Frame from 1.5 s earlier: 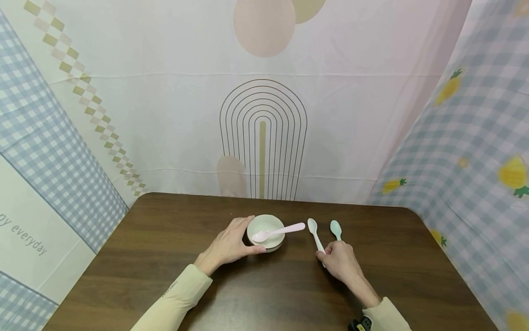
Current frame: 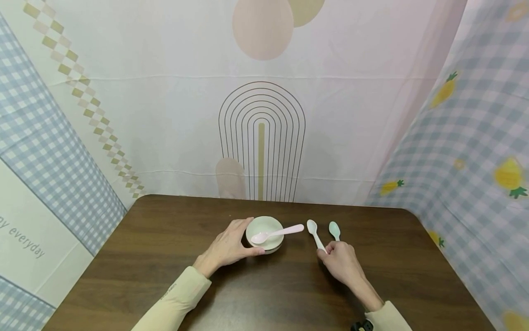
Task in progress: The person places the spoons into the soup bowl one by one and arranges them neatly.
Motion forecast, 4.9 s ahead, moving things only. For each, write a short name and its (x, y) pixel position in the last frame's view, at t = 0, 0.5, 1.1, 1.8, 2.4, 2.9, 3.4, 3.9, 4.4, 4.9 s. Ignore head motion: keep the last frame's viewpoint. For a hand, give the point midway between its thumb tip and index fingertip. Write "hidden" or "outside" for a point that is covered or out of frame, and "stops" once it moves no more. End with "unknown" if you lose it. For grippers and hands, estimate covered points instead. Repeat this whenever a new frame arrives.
white plastic spoon: (318, 242) (319, 241) (321, 239) (322, 235) (322, 233) (321, 232) (320, 232) (318, 232) (316, 233) (311, 233)

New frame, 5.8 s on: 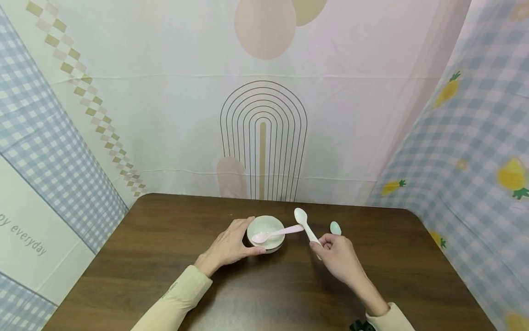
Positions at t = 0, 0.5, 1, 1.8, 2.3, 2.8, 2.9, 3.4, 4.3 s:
white plastic spoon: (310, 233) (310, 232) (306, 234) (303, 237) (301, 238) (300, 239) (299, 239) (296, 238) (292, 240)
right hand: (315, 248) (314, 247) (314, 245) (312, 247) (311, 247) (310, 248) (309, 248) (307, 248) (302, 248)

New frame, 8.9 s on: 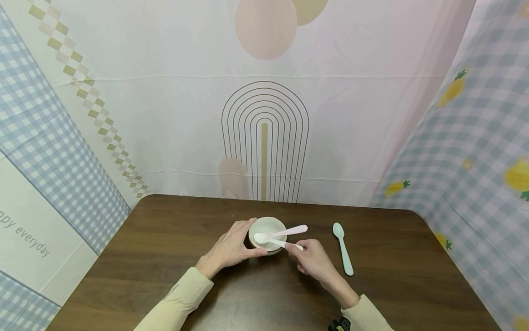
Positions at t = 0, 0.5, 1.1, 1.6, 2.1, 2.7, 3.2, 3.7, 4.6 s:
right hand: (290, 251) (290, 251) (291, 252) (291, 253) (294, 256) (294, 260) (297, 261) (300, 263) (305, 263)

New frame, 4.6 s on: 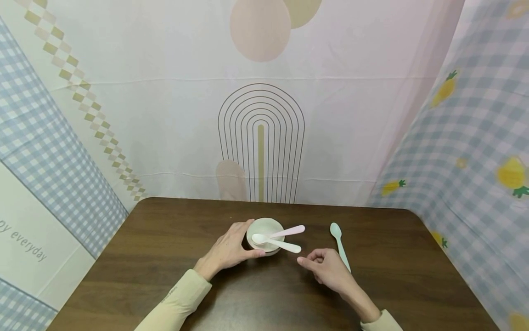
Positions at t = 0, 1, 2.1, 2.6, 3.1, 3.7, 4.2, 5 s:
right hand: (303, 263) (310, 262) (320, 260) (324, 261) (328, 260) (332, 261) (335, 260) (338, 262)

